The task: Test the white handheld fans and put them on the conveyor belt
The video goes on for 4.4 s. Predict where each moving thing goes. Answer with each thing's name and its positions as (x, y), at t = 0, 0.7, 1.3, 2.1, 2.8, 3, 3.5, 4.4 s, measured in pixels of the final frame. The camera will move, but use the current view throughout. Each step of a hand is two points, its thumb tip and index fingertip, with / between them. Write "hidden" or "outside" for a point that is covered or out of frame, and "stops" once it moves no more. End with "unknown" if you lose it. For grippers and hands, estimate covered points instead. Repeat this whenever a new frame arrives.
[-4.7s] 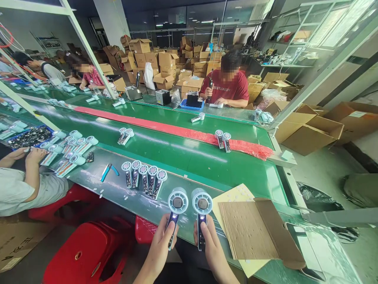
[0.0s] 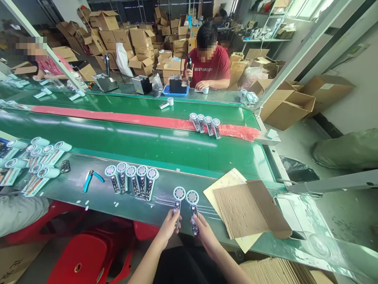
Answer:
white handheld fan: (178, 204) (184, 217) stops
white handheld fan: (193, 208) (198, 212) (197, 216) (197, 208) (197, 208) (199, 217) stops
left hand: (180, 209)/(180, 213) (185, 219)/(186, 220) (184, 221)/(185, 220) (184, 223)/(185, 218) (183, 224)/(185, 220) (184, 224)/(186, 221) (187, 225)/(189, 221) (197, 230)/(188, 220)
right hand: (194, 215)/(191, 213) (198, 221)/(198, 215) (199, 224)/(196, 219) (185, 214)/(183, 215) (189, 216)/(187, 215) (203, 218)/(199, 215) (202, 218)/(200, 218) (203, 226)/(203, 217)

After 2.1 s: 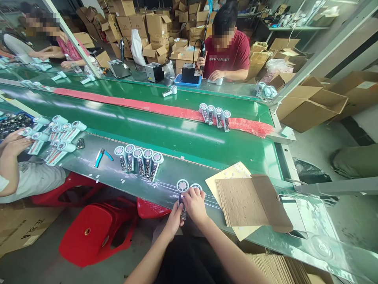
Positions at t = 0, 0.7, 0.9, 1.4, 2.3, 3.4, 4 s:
white handheld fan: (196, 191) (196, 191) (197, 200) stops
left hand: (182, 202)/(184, 200) (181, 203)/(184, 201) (182, 204)/(184, 202) (185, 205)/(187, 202) (194, 211)/(186, 202) (183, 203)/(185, 206) (183, 205)/(185, 205)
right hand: (184, 196)/(182, 196) (187, 197)/(185, 196) (200, 200)/(197, 198) (200, 201)/(197, 201) (200, 208)/(201, 201) (193, 209)/(194, 214) (196, 209)/(193, 213)

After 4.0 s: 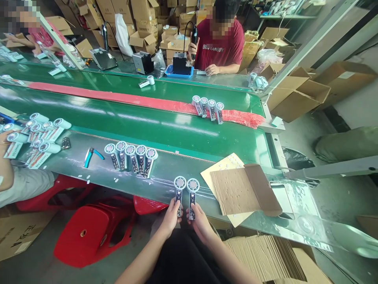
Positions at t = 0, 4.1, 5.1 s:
white handheld fan: (193, 195) hidden (204, 188)

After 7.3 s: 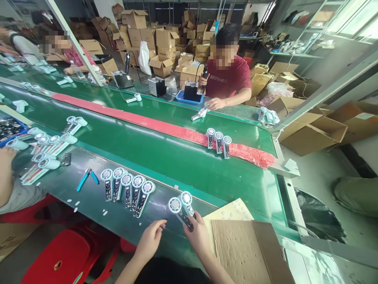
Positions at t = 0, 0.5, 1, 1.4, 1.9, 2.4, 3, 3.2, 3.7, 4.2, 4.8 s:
white handheld fan: (179, 213) (240, 146) (235, 148) stops
white handheld fan: (189, 206) (249, 150) (243, 151) stops
white handheld fan: (136, 190) (136, 190) (136, 190) (137, 191) (155, 224) (161, 228) (161, 233) (161, 234) (160, 236) stops
white handheld fan: (145, 196) (145, 196) (145, 196) (146, 196) (174, 229) (175, 239) (178, 237) (177, 231) stops
left hand: (160, 227)/(167, 222) (142, 212)/(133, 205) (142, 206)/(129, 199) (142, 208)/(133, 201) (161, 237)/(161, 233) (161, 239)/(162, 234) (161, 243)/(162, 241) (160, 243)/(162, 241) (154, 247)/(161, 239) (156, 248)/(161, 239) (159, 252)/(163, 246)
right hand: (188, 224)/(186, 217) (236, 154)/(239, 157) (228, 163)/(228, 161) (180, 217)/(178, 215) (168, 240)/(169, 234) (173, 250)/(172, 245) (176, 249)/(177, 238) (165, 243)/(162, 239) (161, 236)/(161, 238) (161, 237)/(160, 240) (176, 251)/(179, 239)

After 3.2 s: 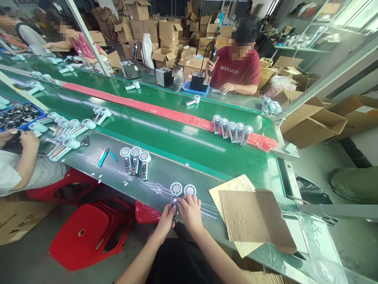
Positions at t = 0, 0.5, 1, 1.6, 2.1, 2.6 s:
white handheld fan: (190, 195) (190, 195) (190, 195) (191, 199) (193, 208) (193, 210)
left hand: (175, 204)/(176, 205) (172, 206)/(175, 204) (173, 207)/(175, 204) (176, 210)/(177, 209) stops
right hand: (180, 203)/(178, 200) (176, 199)/(176, 201) (176, 199)/(175, 202) (189, 211)/(191, 203) (193, 215)/(190, 216) (195, 218)/(191, 219)

